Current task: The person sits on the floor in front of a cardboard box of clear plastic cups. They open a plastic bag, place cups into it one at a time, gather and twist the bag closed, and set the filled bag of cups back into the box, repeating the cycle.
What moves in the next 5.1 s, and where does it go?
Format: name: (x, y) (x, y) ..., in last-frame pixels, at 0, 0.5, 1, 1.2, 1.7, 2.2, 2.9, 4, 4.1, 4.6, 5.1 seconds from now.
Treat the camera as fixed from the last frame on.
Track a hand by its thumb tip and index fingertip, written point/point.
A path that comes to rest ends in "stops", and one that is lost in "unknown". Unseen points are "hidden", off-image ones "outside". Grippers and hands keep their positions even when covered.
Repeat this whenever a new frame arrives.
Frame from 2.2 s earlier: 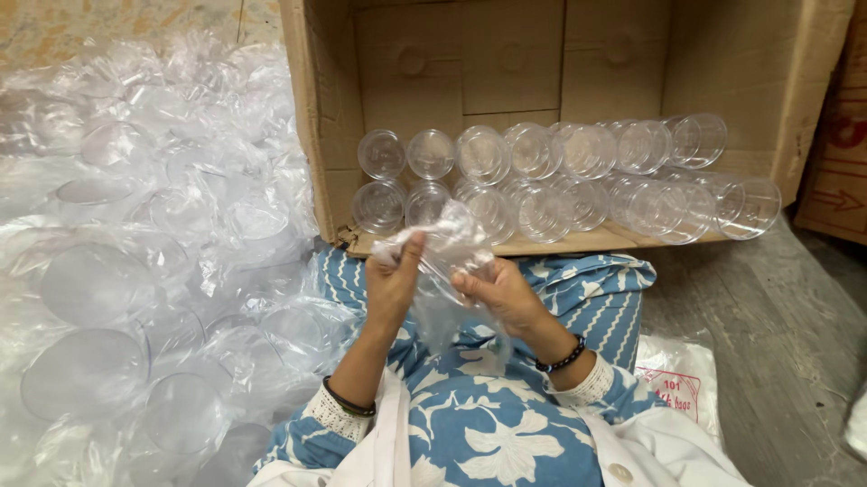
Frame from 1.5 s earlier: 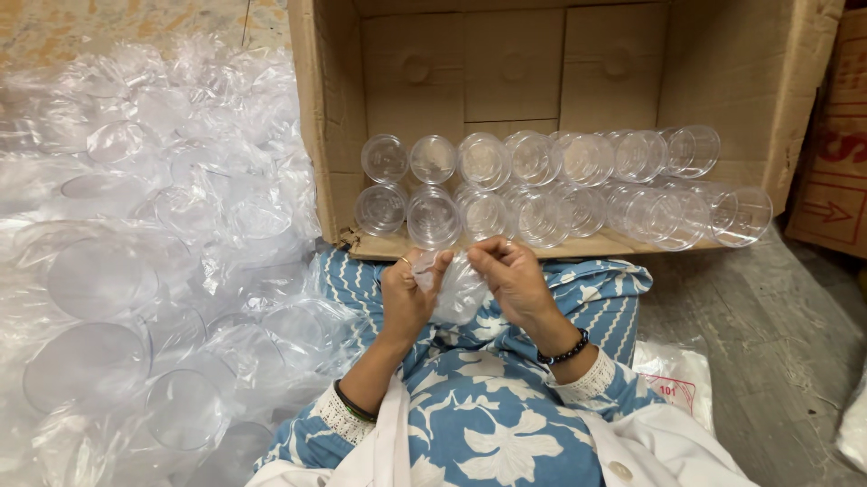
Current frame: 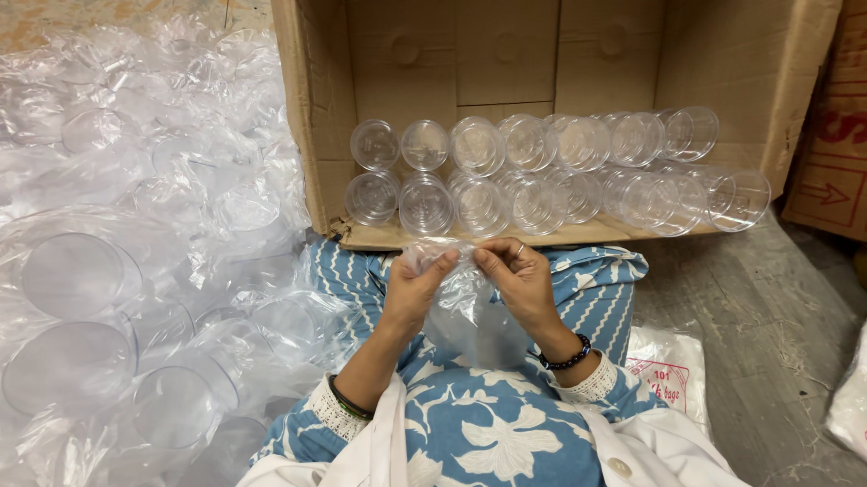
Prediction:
clear plastic bag: (467, 304) (466, 305) (463, 309) (462, 310) (443, 316) (414, 212) (427, 225) outside hidden hidden hidden
clear plastic cup: (425, 207) (425, 207) (425, 207) (425, 207) (425, 207) (415, 203) (431, 215) outside hidden hidden hidden
clear plastic bag: hidden hidden hidden hidden hidden hidden hidden hidden hidden (385, 233) (424, 238)
left hand: (452, 255)/(456, 250) (454, 259)/(455, 250) (450, 248)/(453, 262) (461, 264)/(457, 260) (405, 258)/(425, 268) (386, 188)/(383, 188) (395, 204)/(401, 206) outside outside (364, 187)/(390, 164) (405, 218)/(409, 200)
right hand: (483, 257)/(480, 250) (486, 254)/(479, 255) (477, 256)/(475, 265) (477, 254)/(474, 264) (491, 244)/(488, 255) (446, 196)/(449, 200) (470, 194)/(468, 197) (468, 215)/(487, 155) (459, 216)/(477, 156) (444, 199)/(421, 178) (444, 271)/(436, 263)

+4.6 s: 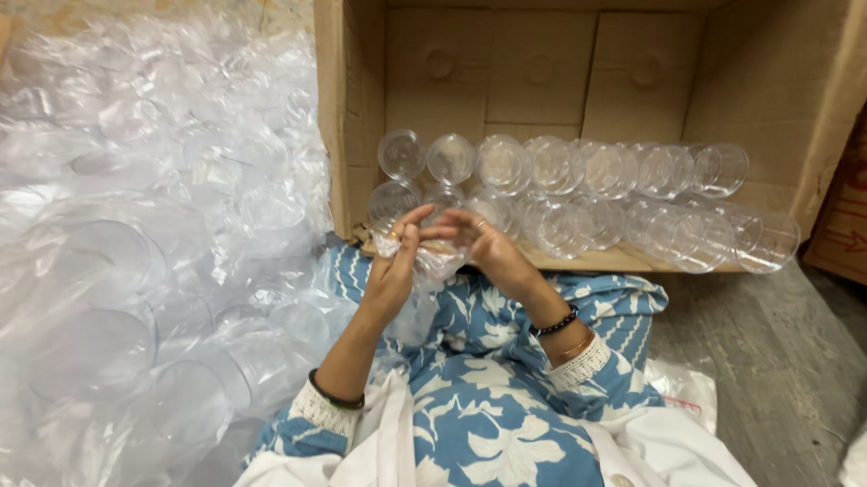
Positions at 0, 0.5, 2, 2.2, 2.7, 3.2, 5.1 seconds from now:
clear plastic bag: (420, 271) (451, 276) (480, 306) (478, 307) (475, 338) (443, 251) hidden
clear plastic cup: hidden hidden (483, 233) (483, 233) (483, 233) (453, 242) hidden
left hand: (408, 231)/(430, 211) (439, 259)/(441, 242) (471, 283)/(473, 297) (469, 281)/(472, 299) (393, 295)/(406, 304) (446, 225)/(447, 213) unknown
right hand: (472, 244)/(451, 221) (465, 306)/(458, 297) (504, 283)/(502, 282) (500, 278)/(497, 287) (532, 307)/(524, 294) (490, 220)/(493, 236) (644, 362)/(655, 363)

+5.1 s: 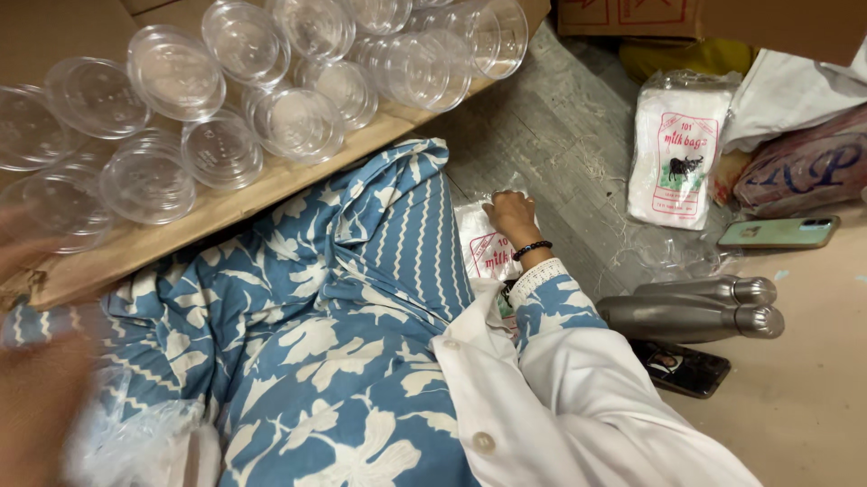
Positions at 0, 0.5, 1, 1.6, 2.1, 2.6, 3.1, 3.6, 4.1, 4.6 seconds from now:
bundle of plastic bags: hidden hidden hidden hidden (506, 191) (527, 185) (417, 190) (287, 253) (254, 216) (260, 246)
right hand: (481, 208)/(491, 203) (483, 204)/(485, 179) (484, 197)/(489, 197) (493, 194)/(497, 194) (507, 190)/(509, 181) (564, 163)/(564, 157) (509, 153)/(504, 128) (298, 157)/(275, 160) (279, 219)/(276, 213) (278, 231)/(268, 218)

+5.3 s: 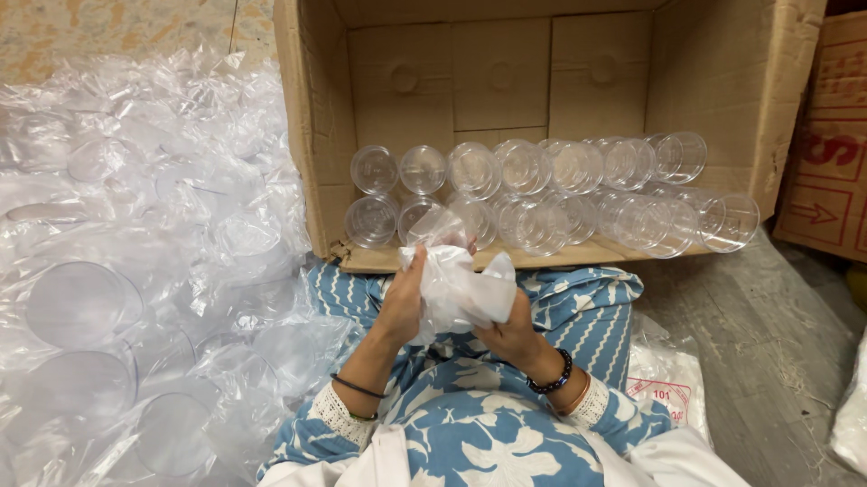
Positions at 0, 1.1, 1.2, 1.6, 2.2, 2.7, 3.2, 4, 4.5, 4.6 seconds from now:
bundle of plastic bags: (457, 284) (445, 313) (449, 311) (449, 317) (449, 318) (444, 332) (461, 287) (511, 299) (497, 283) (494, 257)
left hand: (422, 249)/(459, 242) (420, 251)/(452, 251) (421, 254)/(455, 252) (404, 242)/(433, 243) (441, 274)/(443, 264) (429, 258)/(449, 264) (358, 269)/(442, 267) (436, 326)/(453, 308) (450, 249)/(479, 245) (455, 248)/(479, 233)
right hand: (467, 308)/(460, 290) (473, 308)/(460, 284) (475, 307)/(464, 289) (489, 326)/(480, 304) (484, 321)/(474, 309) (489, 334)/(473, 306) (518, 258)/(509, 258) (578, 267)/(546, 248) (511, 258)/(509, 237) (525, 231)/(530, 216)

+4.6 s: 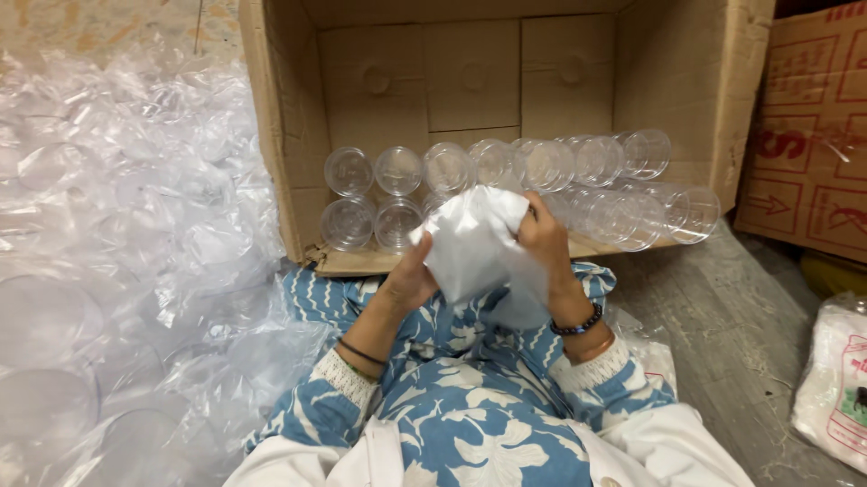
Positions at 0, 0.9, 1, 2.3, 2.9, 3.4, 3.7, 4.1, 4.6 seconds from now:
bundle of plastic bags: (477, 250) (466, 280) (466, 278) (429, 300) (435, 317) (443, 290) (443, 283) (450, 290) (458, 303)
left hand: (437, 242)/(461, 227) (454, 236)/(464, 231) (448, 233)/(458, 231) (414, 247)/(429, 266) (420, 250)/(432, 264) (435, 251)/(442, 246) (442, 256)/(438, 244) (463, 277)/(459, 268) (470, 287)/(465, 281)
right hand: (507, 223)/(511, 207) (494, 244)/(488, 240) (496, 242)/(487, 238) (418, 269)/(423, 277) (422, 260)/(429, 270) (463, 231)/(455, 252) (479, 257)/(465, 257) (490, 268)/(490, 269) (502, 275)/(500, 276)

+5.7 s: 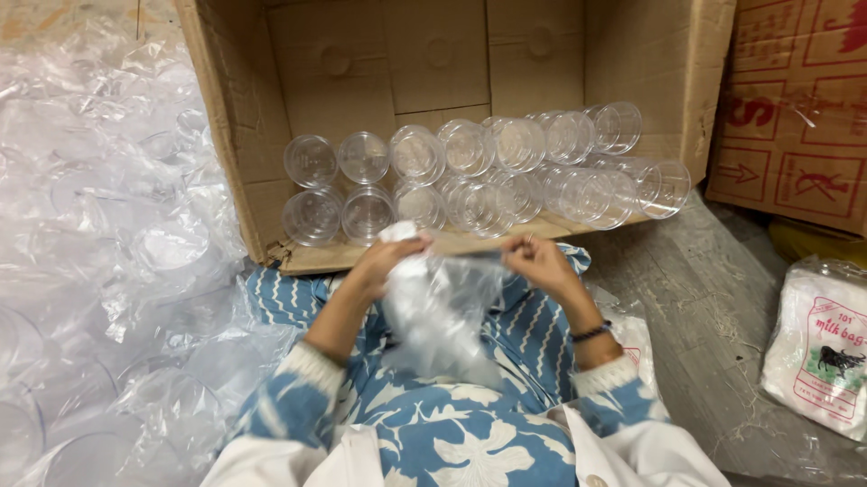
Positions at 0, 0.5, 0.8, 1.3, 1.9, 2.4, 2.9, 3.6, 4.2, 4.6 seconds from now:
bundle of plastic bags: (417, 291) (448, 265) (423, 278) (120, 364) (188, 349) (330, 323) (347, 309) (344, 311) (355, 313) (344, 311)
clear plastic bag: (458, 304) (478, 243) (452, 261) (245, 314) hidden hidden hidden hidden hidden hidden
clear plastic cup: (485, 208) (483, 202) (462, 239) (249, 295) hidden hidden hidden hidden hidden hidden
left hand: (425, 241)/(428, 238) (455, 192)/(461, 203) (433, 218)/(448, 225) (162, 342)/(169, 332) (201, 310)/(217, 308) (332, 268)/(332, 280) (348, 255)/(350, 257) (339, 255)/(339, 253) stops
right hand: (509, 256)/(506, 246) (516, 195)/(513, 208) (501, 213)/(494, 213) (512, 222)/(529, 185) (442, 250)/(451, 196) (605, 178)/(664, 150) (466, 206)/(501, 164) (333, 238)/(329, 185) (393, 218)/(413, 165) (305, 229)/(271, 215)

